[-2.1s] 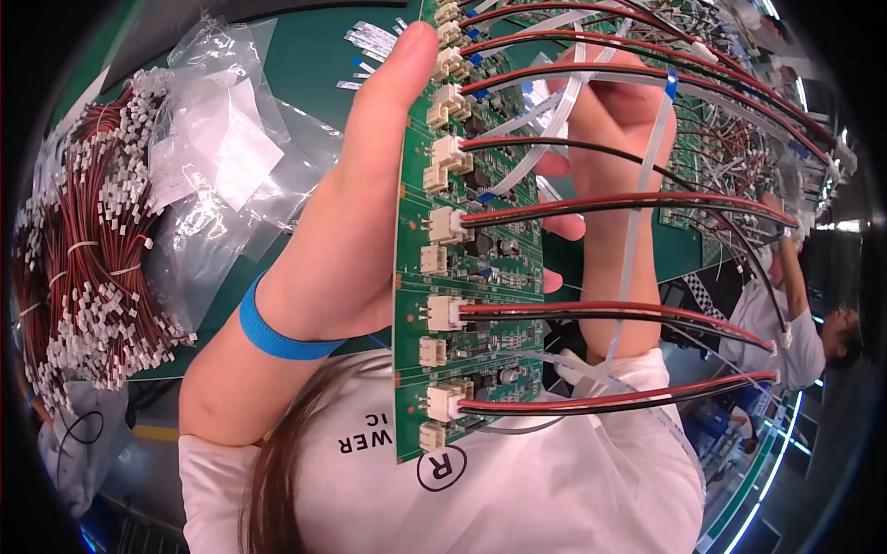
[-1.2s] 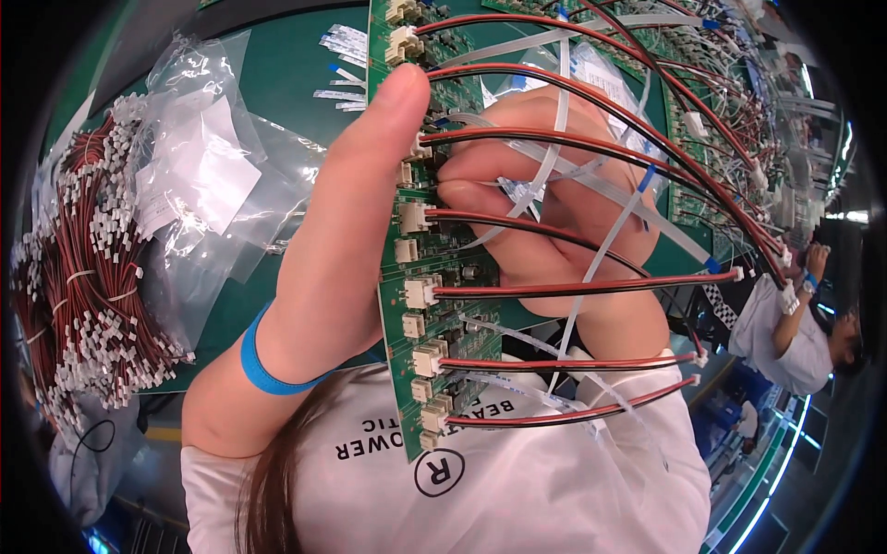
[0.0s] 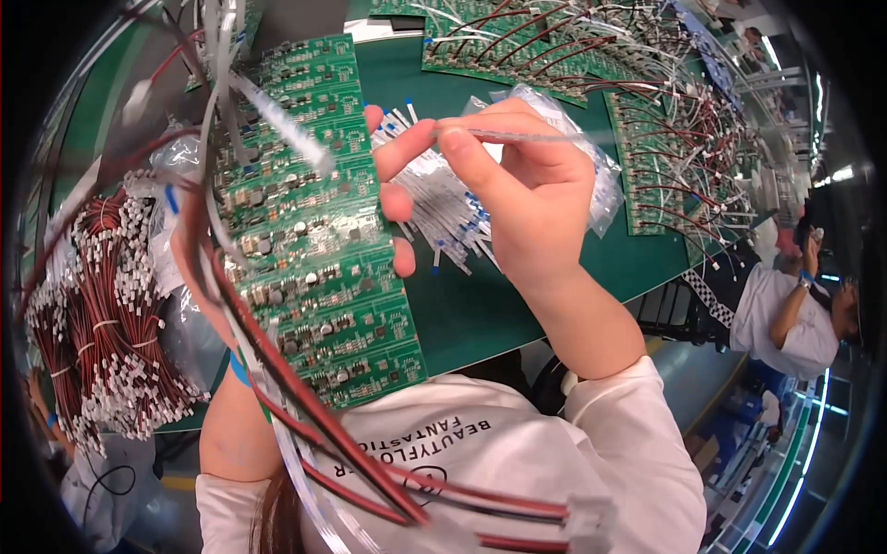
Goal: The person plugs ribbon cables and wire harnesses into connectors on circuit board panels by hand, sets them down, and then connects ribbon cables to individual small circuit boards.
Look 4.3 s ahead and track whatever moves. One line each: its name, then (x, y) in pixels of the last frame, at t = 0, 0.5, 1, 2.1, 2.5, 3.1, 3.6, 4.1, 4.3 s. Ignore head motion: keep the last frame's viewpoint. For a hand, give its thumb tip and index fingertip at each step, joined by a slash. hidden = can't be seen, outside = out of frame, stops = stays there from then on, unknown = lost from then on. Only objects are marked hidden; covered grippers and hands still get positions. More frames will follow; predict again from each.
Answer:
green circuit board panel with wires: (305, 222) (285, 222) (301, 222) (300, 207) (360, 221) (372, 257) (364, 262) (371, 257) (370, 258)
white ribbon cable with blue tips: (520, 136) (474, 226) (513, 149) (546, 165) (470, 240) (461, 287) (470, 284) (462, 276) (455, 271)
left hand: (170, 184)/(392, 116) (165, 183)/(359, 115) (152, 219)/(388, 111) (198, 216)/(377, 142) (266, 188)/(391, 189) (266, 197)/(345, 179) (281, 217)/(361, 157) (303, 225)/(351, 171) (309, 219)/(370, 169)
right hand: (447, 147)/(447, 133) (424, 155)/(424, 140) (441, 143)/(447, 119) (443, 140)/(437, 126) (415, 213)/(412, 196) (403, 259)/(422, 240) (421, 246)/(414, 230) (411, 259)/(402, 233) (404, 258)/(397, 240)

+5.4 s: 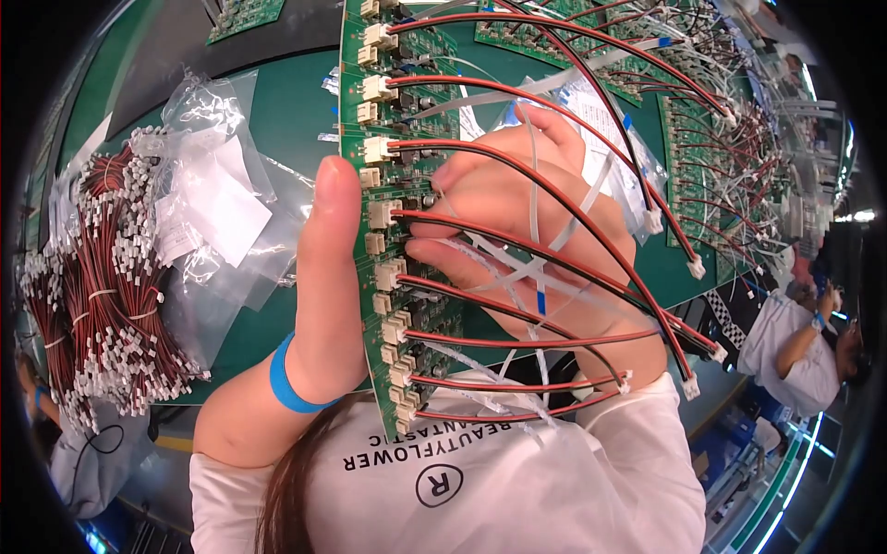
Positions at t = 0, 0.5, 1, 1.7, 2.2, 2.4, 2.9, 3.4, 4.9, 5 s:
green circuit board panel with wires: (402, 201) (400, 197) (467, 228) (444, 253) (428, 240) (427, 234) (450, 196) (371, 158) hidden hidden
green circuit board panel with wires: (247, 11) (247, 11) (247, 11) (247, 11) (247, 11) (247, 11) (247, 11) (247, 11) outside outside
white ribbon cable with blue tips: (506, 284) (478, 297) hidden hidden hidden hidden hidden hidden hidden hidden
left hand: (299, 145)/(458, 162) (287, 185)/(494, 214) (359, 237)/(517, 218) (391, 137)/(528, 173) (349, 115)/(520, 160) (327, 117)/(531, 153) (346, 90)/(503, 102) (283, 115)/(402, 90) (218, 315)/(159, 253) (213, 317)/(158, 258)
right hand: (426, 245)/(435, 222) (460, 246)/(459, 241) (541, 106)/(575, 67) (500, 95)/(495, 72) (535, 73)/(527, 61) (521, 70)/(520, 65) (525, 71)/(521, 61) (425, 140)/(429, 143) (219, 36)/(258, 16) (229, 26)/(262, 9)

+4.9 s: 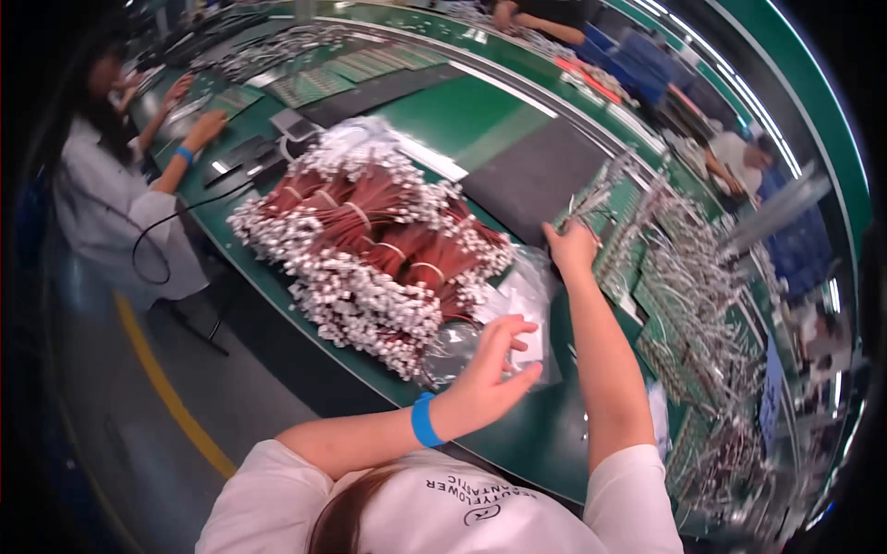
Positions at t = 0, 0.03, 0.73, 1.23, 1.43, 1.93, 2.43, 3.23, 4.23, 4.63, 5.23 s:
green circuit board panel with wires: (589, 205) (583, 195) (553, 285) (584, 351) (583, 354) (567, 357) (564, 357) (571, 348) stops
white ribbon cable with blue tips: hidden hidden hidden (643, 434) (641, 434) (623, 423) (621, 405) (621, 399) (621, 416) (622, 419) (614, 409)
white ribbon cable with blue tips: hidden hidden hidden (602, 369) (603, 364) (593, 368) (582, 367) (590, 364) (589, 361) stops
left hand: (528, 371)/(523, 324) (526, 370)/(521, 324) (522, 245)/(571, 275) (596, 307)/(614, 323) (587, 298)/(626, 318) (571, 299)/(609, 324) (573, 288)/(609, 321) (576, 297)/(609, 333) (585, 317)/(605, 340) (588, 320)/(608, 341) (583, 317)/(599, 341)
right hand: (533, 221)/(551, 231) (538, 221)/(554, 228) (584, 333)/(583, 303) (588, 459)/(606, 394) (589, 445)/(607, 386) (588, 441)/(591, 372) (604, 436)/(592, 376) (576, 416)/(585, 406) (570, 417)/(579, 413) stops

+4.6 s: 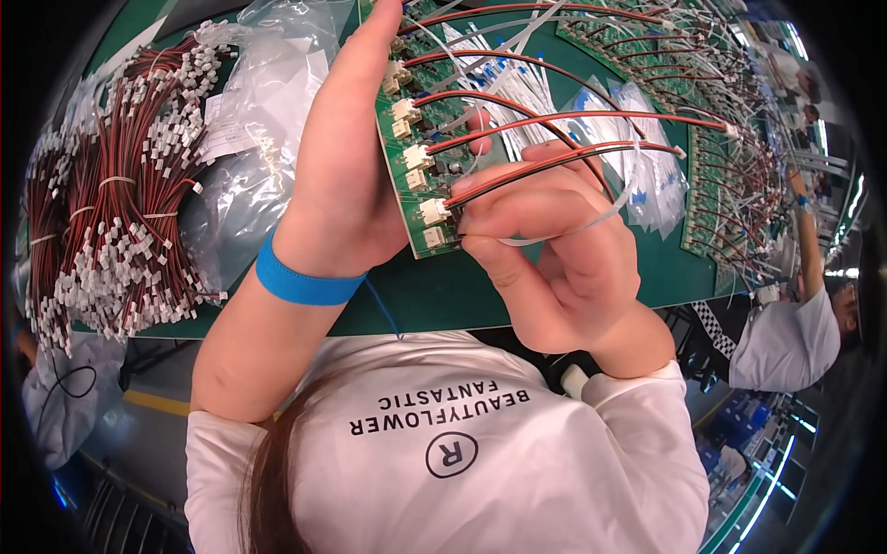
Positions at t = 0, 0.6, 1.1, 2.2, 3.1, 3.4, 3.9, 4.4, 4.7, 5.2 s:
green circuit board panel with wires: (423, 94) (423, 87) (428, 89) (477, 65) (474, 76) (474, 77) (476, 75) (445, 85) (467, 100) (464, 114)
white ribbon cable with blue tips: (607, 215) (578, 190) (581, 193) (581, 193) (599, 249) (606, 259) (613, 258) (532, 290) (578, 276) (559, 285)
white ribbon cable with blue tips: (464, 83) (459, 81) (465, 92) hidden hidden hidden hidden (583, 137) (576, 149) (512, 134)
left hand: (397, 7)/(495, 34) (392, 12)/(475, 45) (394, 14)/(474, 44) (460, 67)/(510, 76) (462, 83)/(514, 92) (458, 85)/(508, 96) (464, 82)/(524, 92) (371, 52)/(491, 37) (428, 77)/(515, 67) (420, 95)/(496, 97)
right hand: (477, 238)/(490, 232) (470, 236)/(492, 227) (476, 231)/(489, 224) (468, 190)/(466, 182) (478, 198)/(490, 191) (485, 203)/(496, 194) (491, 208)/(499, 195) (488, 213)/(482, 181) (467, 237)/(476, 188) (460, 238)/(485, 209)

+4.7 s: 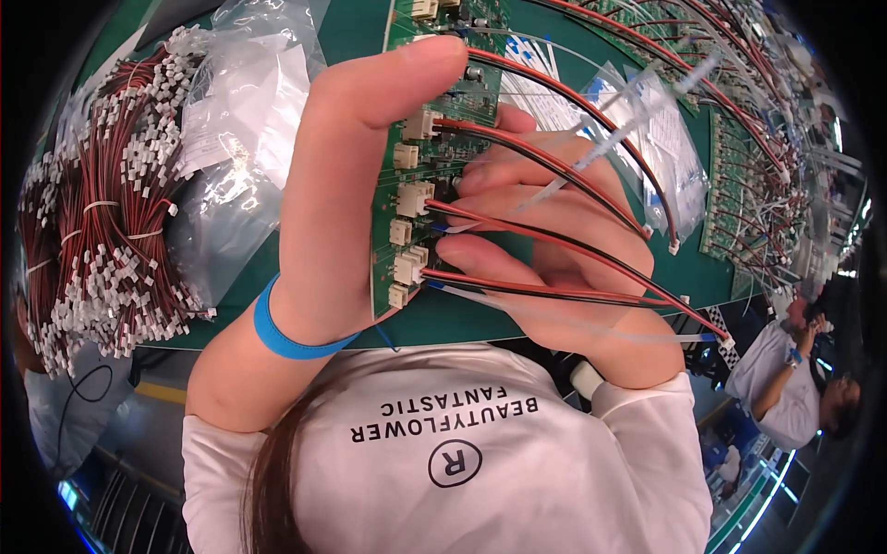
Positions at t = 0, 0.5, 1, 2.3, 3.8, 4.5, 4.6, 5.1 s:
green circuit board panel with wires: (441, 104) (446, 116) (437, 78) (396, 46) (563, 127) (593, 194) (603, 181) (475, 129)
white ribbon cable with blue tips: (575, 325) (557, 322) (537, 356) (481, 292) hidden hidden hidden (559, 327)
white ribbon cable with blue tips: (582, 163) (504, 140) (495, 134) (484, 167) hidden hidden hidden hidden
left hand: (388, 79)/(504, 57) (389, 98)/(486, 93) (376, 45)/(535, 98) (343, 33)/(459, 56) (583, 191)/(568, 155) (559, 323)/(583, 251) (580, 280)/(595, 240) (396, 33)/(538, 84)
right hand: (452, 263)/(457, 212) (444, 265)/(469, 236) (453, 268)/(442, 246) (477, 266)/(470, 252) (598, 144)/(640, 95) (687, 123)/(728, 105) (685, 109)/(719, 93) (537, 156)/(549, 133)

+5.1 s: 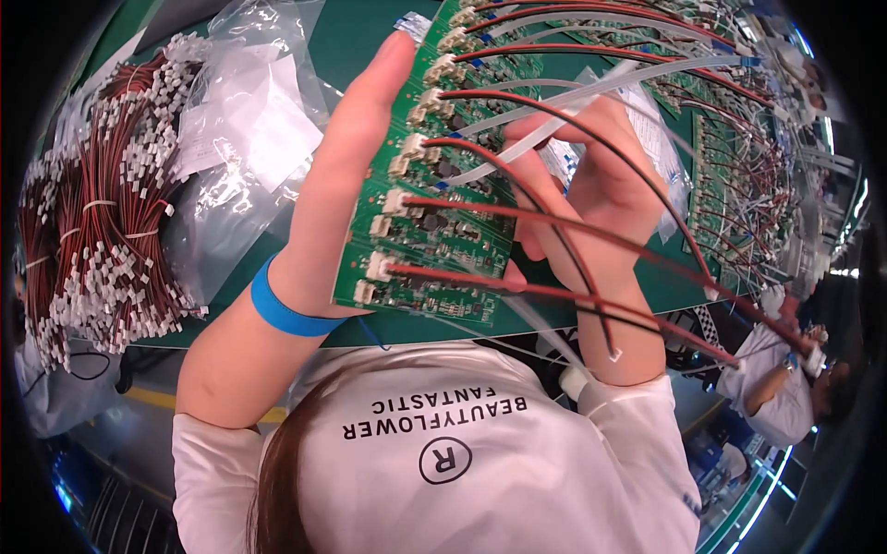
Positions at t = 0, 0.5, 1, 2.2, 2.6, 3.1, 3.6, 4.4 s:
green circuit board panel with wires: (450, 132) (427, 119) (434, 99) (431, 123) (406, 125) (396, 131) (405, 130) (426, 128)
white ribbon cable with blue tips: (534, 319) (517, 275) (532, 310) (502, 320) (523, 317) (520, 330) (527, 323) hidden
white ribbon cable with blue tips: hidden (539, 234) (580, 247) (556, 329) (589, 317) (584, 344) (609, 320) (583, 328)
left hand: (376, 43)/(513, 87) (385, 102)/(394, 32) (421, 137)/(474, 95) (410, 111)/(487, 116) (376, 111)/(451, 98) (412, 128)/(445, 96) (346, 129)/(454, 110) (393, 114)/(462, 106)
right hand: (511, 155)/(520, 133) (474, 245)/(464, 189) (444, 211)/(445, 206) (458, 229)/(449, 226) (448, 252)/(446, 229) (444, 266)/(451, 239) (439, 267)/(445, 239) (467, 251)/(460, 252)

